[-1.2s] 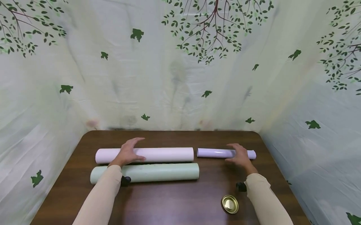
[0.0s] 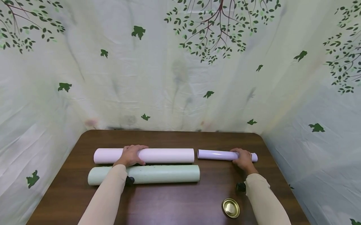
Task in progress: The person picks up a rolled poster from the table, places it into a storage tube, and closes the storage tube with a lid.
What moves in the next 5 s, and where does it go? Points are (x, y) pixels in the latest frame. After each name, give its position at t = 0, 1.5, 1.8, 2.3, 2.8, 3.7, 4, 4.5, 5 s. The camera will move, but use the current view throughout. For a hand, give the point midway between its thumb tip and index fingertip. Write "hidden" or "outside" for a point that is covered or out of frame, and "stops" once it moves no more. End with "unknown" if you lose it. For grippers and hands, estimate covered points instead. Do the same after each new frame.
pale pink storage tube: (144, 156) (144, 156) (144, 155) (143, 153) (139, 151) (134, 155) stops
rolled lavender poster: (227, 156) (233, 155) (233, 155) (234, 153) (237, 150) (239, 153) (238, 153) (237, 157) (232, 160)
left hand: (142, 155) (142, 155) (143, 155) (142, 152) (138, 150) (133, 154) stops
right hand: (227, 157) (233, 155) (233, 156) (234, 154) (238, 151) (239, 154) (239, 154) (237, 158) (232, 161)

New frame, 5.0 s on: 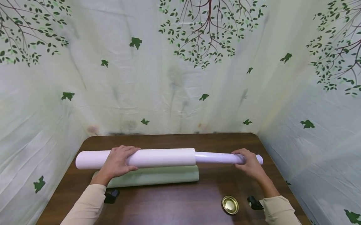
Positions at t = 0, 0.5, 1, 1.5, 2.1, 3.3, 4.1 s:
rolled lavender poster: (228, 158) (224, 159) (221, 159) (216, 160) (212, 159) (207, 160) (205, 161)
right hand: (228, 159) (222, 160) (218, 160) (214, 160) (208, 160) (198, 161) (193, 162)

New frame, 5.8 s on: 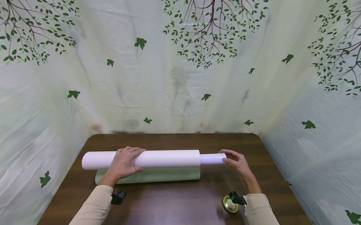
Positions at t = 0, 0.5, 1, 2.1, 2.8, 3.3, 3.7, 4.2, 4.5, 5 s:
rolled lavender poster: (211, 159) (211, 158) (209, 159) (206, 160) (205, 161) (202, 160) hidden hidden hidden hidden
right hand: (217, 155) (218, 156) (217, 157) (208, 158) (202, 159) (197, 160) (196, 160) (195, 160) (196, 161) (209, 168)

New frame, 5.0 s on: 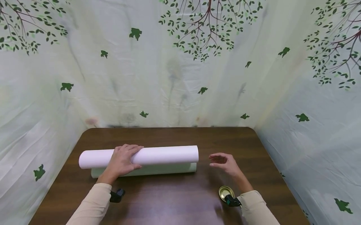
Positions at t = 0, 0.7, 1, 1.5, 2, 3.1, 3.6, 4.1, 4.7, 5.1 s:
round gold metal lid: (226, 194) (226, 194) (226, 194) (226, 194) (225, 190) (222, 174) (219, 167) (216, 160) (213, 155) (212, 152)
right hand: (205, 161) (217, 182) (218, 190) (218, 195) (218, 193) (214, 175) (211, 168) (209, 160) (206, 156) (205, 153)

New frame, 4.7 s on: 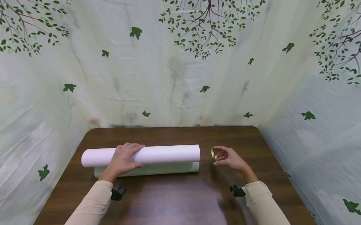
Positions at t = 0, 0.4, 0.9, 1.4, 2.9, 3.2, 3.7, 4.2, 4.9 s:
round gold metal lid: (214, 154) (213, 152) (210, 151) (205, 152) stops
right hand: (208, 156) (207, 153) (204, 152) (200, 152) stops

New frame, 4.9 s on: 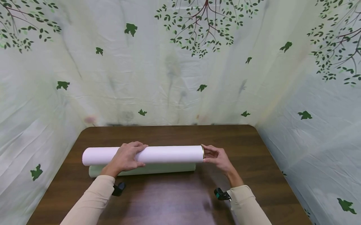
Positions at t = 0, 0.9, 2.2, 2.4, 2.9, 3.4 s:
pale pink storage tube: (143, 155) (143, 157) (136, 165) (133, 167) (134, 173) (134, 182)
left hand: (141, 155) (142, 157) (137, 164) (135, 167) (136, 173) (135, 181)
right hand: (196, 153) (197, 155) (176, 164) (174, 166) (174, 172) (173, 180)

